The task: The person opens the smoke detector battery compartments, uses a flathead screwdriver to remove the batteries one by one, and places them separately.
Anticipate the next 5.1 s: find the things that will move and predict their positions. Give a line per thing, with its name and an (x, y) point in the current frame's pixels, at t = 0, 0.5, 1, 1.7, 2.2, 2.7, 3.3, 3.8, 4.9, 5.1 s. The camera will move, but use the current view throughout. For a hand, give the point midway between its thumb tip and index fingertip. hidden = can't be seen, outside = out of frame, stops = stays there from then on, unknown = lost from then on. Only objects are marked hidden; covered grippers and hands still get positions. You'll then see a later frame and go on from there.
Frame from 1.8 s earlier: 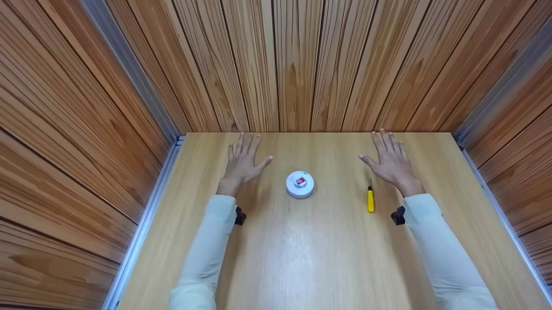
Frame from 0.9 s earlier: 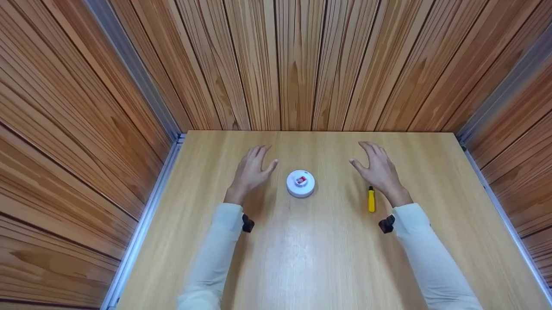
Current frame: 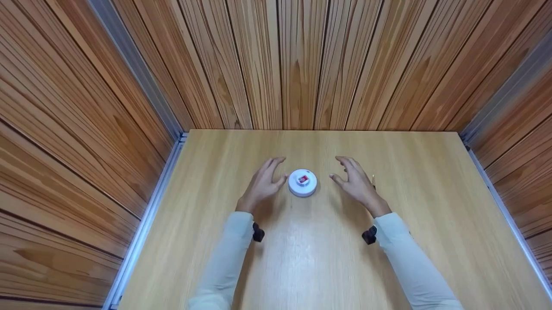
left hand: (290, 167) (294, 175) (296, 179) (301, 182) (302, 184) (303, 184) (302, 185) (303, 184) (303, 178) (302, 178)
right hand: (337, 166) (328, 175) (323, 179) (316, 183) (315, 185) (315, 184) (315, 185) (316, 185) (320, 178) (320, 178)

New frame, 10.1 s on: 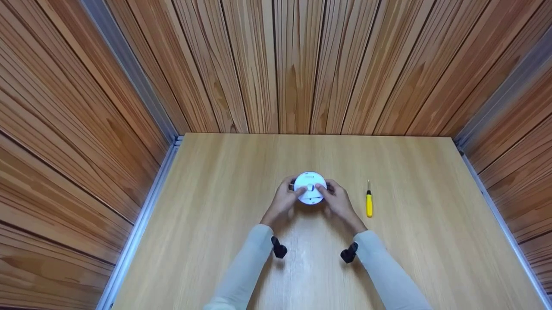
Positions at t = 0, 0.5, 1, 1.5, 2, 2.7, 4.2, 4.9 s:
round white smoke detector: (310, 188) (310, 189) (307, 192) (305, 196) stops
white battery cover plate: (310, 188) (310, 189) (307, 192) (305, 195) (306, 197) (310, 198) (319, 187) (326, 181)
left hand: (306, 182) (306, 182) (304, 186) (303, 189) (301, 188) (300, 189) stops
right hand: (323, 184) (322, 183) (316, 186) (313, 195) (314, 198) (318, 197) (329, 184) (336, 181)

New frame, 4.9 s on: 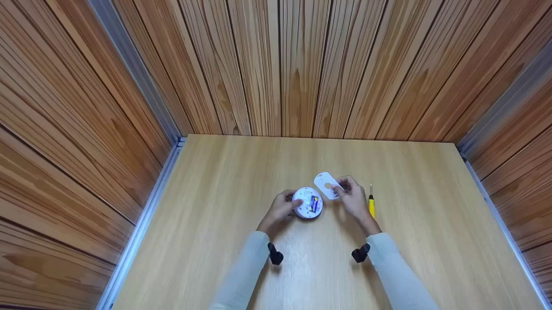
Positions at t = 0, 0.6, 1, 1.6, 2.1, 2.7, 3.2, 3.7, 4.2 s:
white battery cover plate: (328, 185) (335, 182) (340, 178) (348, 175) (357, 173) (367, 171) (376, 171) (384, 173) (392, 176)
right hand: (338, 185) (346, 181) (351, 178) (360, 174) (368, 172) (379, 171) (388, 171) (397, 174) (405, 178)

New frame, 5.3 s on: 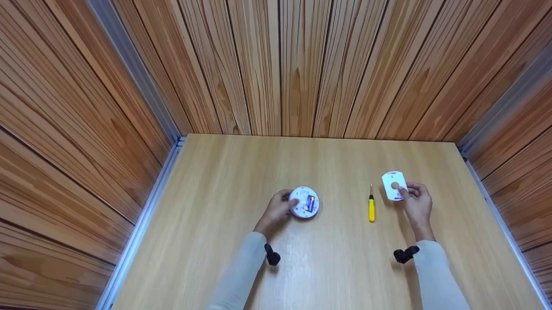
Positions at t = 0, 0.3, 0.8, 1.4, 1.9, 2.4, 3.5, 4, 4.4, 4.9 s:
white battery cover plate: (395, 186) (395, 189) (397, 192) (399, 198) stops
yellow-handled flathead screwdriver: (372, 205) (372, 205) (372, 205) (372, 205) (372, 205) (372, 205) (371, 202) (371, 201) (367, 200) (356, 196)
right hand: (407, 186) (408, 189) (410, 193) (411, 200) (409, 201) (408, 199) (374, 203) (375, 205) (371, 203) (361, 198)

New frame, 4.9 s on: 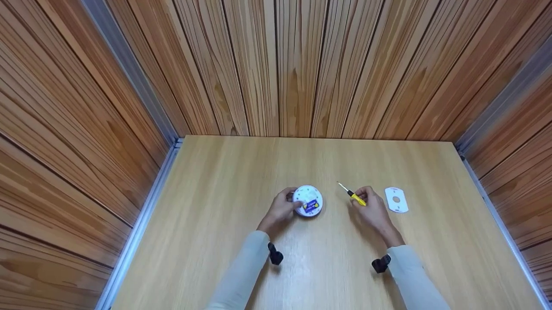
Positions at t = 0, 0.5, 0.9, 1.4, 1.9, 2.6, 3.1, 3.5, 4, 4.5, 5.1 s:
yellow-handled flathead screwdriver: (354, 196) (346, 197) (339, 200) (336, 205) stops
right hand: (359, 198) (350, 199) (342, 203) (337, 208) stops

